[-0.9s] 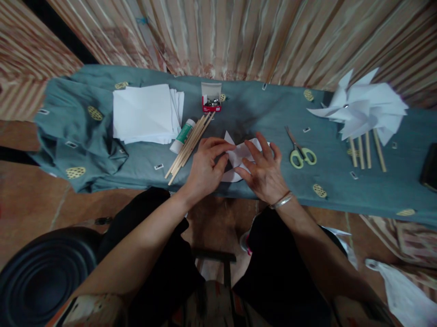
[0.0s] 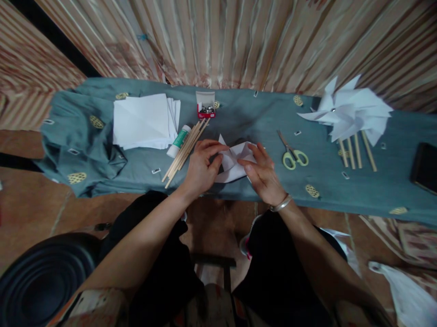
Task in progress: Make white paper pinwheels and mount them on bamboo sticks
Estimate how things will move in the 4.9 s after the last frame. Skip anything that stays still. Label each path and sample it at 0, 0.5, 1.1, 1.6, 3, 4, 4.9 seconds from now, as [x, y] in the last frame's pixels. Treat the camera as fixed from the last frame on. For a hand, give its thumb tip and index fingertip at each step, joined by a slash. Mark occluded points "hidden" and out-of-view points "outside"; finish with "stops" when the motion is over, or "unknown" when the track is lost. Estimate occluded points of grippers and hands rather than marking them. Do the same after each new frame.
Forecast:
left hand: [220, 155]/[230, 151] [215, 154]/[222, 149] [216, 162]/[213, 145] [207, 154]/[211, 151] [223, 156]/[231, 153] [222, 154]/[232, 152] [219, 155]/[230, 151]
right hand: [245, 167]/[235, 164] [257, 154]/[247, 155] [257, 155]/[258, 149] [255, 156]/[254, 159] [209, 108]/[210, 109] [205, 111]/[205, 113] [201, 108]/[201, 112]

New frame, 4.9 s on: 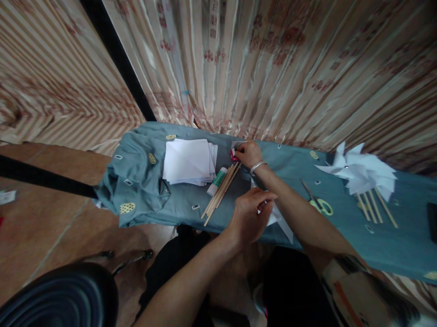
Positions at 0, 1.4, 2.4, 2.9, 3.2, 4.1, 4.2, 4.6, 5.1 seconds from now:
metal thumbtack: hidden [269, 181] [296, 212] [298, 212] [296, 211] [284, 209] [282, 210] [282, 228] [293, 213]
left hand: [271, 203]/[281, 201] [268, 194]/[264, 185] [301, 214]/[295, 211] [304, 215]/[293, 210] [302, 216]/[291, 211] [291, 212]/[281, 207] [290, 213]/[281, 208] [286, 228]/[280, 222] [277, 216]/[270, 218]
right hand: [236, 151]/[235, 155] [271, 180]/[269, 182] [298, 215]/[297, 215] [300, 215]/[297, 214] [299, 215]/[295, 215] [285, 213]/[282, 207] [284, 214]/[280, 209] [285, 231]/[283, 230] [294, 218]/[292, 217]

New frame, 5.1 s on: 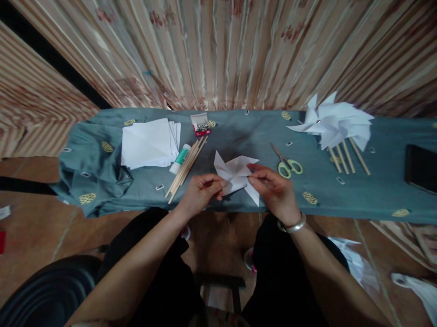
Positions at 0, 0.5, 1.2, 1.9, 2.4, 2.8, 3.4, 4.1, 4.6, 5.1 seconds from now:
metal thumbtack: [248, 177] [248, 182] [248, 179] [243, 177] [241, 178] [240, 178] [239, 179] [236, 181] stops
left hand: [227, 182]/[225, 186] [226, 177]/[216, 164] [236, 181]/[233, 173] [242, 187]/[237, 176] [241, 188]/[237, 177] [240, 188]/[236, 178] [240, 188]/[236, 177] [238, 186]/[235, 178] stops
right hand: [248, 182]/[247, 182] [249, 184]/[249, 184] [250, 181]/[251, 180] [247, 180]/[244, 180] [245, 181]/[242, 181] [243, 181]/[241, 182] [243, 182]/[239, 183] [239, 183]/[239, 183] stops

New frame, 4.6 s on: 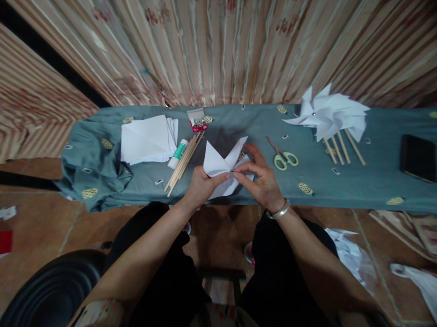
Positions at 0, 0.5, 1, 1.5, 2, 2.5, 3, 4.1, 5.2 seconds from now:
right hand: [234, 174]/[234, 174] [234, 174]/[234, 175] [233, 175]/[234, 175] [234, 173]/[239, 167] [233, 173]/[242, 159] [232, 175]/[237, 159] [232, 176]/[233, 171] [232, 175]/[233, 171] [232, 176]/[234, 175]

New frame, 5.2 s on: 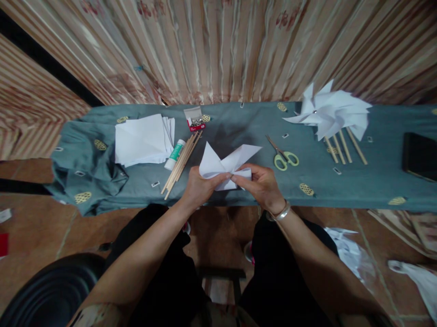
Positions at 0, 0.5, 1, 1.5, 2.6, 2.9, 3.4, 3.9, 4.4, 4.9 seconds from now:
white paper pinwheel: [229, 172] [229, 171] [230, 173] [230, 174] [237, 178] [240, 179] [242, 178] [242, 174] [249, 194] [249, 197]
metal thumbtack: [231, 175] [231, 175] [231, 175] [232, 177] [239, 179] [242, 181] [245, 181] hidden hidden hidden
bamboo stick: hidden hidden hidden hidden hidden hidden [207, 159] [219, 174] [222, 183] [223, 188]
left hand: [230, 175]/[224, 171] [230, 176]/[223, 169] [230, 176]/[225, 172] [231, 179]/[227, 172] [196, 146]/[200, 140] [198, 144]/[200, 138] [221, 142]/[221, 139] [235, 160]/[231, 156] [242, 180]/[244, 178] [242, 184]/[245, 181]
right hand: [231, 178]/[233, 177] [231, 177]/[234, 175] [232, 178]/[232, 173] [232, 177]/[235, 178] [241, 180]/[244, 183] [244, 182]/[245, 184] [247, 182]/[245, 182] [249, 175]/[246, 177] [263, 192]/[251, 184] [264, 196]/[250, 185]

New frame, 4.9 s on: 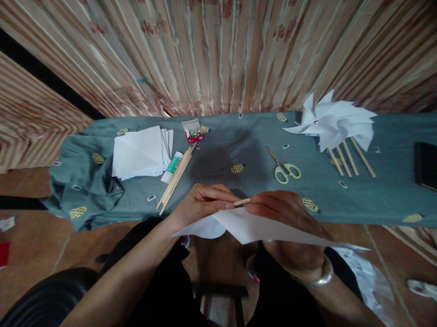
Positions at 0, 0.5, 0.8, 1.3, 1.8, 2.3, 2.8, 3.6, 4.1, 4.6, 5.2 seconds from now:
white paper pinwheel: [244, 224] [241, 216] [243, 198] [236, 194] [232, 196] [230, 194] [231, 193] [229, 195] stops
metal thumbtack: hidden hidden [245, 198] [238, 194] [232, 196] [231, 193] [232, 192] [230, 194] stops
bamboo stick: [217, 210] [213, 216] [211, 220] [209, 233] [203, 230] [202, 231] [201, 236] [201, 233] [201, 233] [200, 235] [200, 240]
left hand: [238, 207]/[241, 202] [236, 208]/[239, 203] [240, 207]/[236, 203] [238, 209]/[236, 203] [230, 208]/[225, 209] [231, 211]/[227, 207] [233, 209]/[230, 207] [230, 210]/[226, 210] [231, 210]/[223, 216] [231, 212]/[223, 217] [230, 212]/[228, 207]
right hand: [261, 223]/[245, 212] [253, 214]/[247, 211] [247, 199]/[250, 205] [238, 195]/[241, 196] [233, 197]/[235, 196] [232, 196]/[237, 196] [233, 194]/[235, 197] [230, 195]/[232, 196] [229, 197]/[232, 197] stops

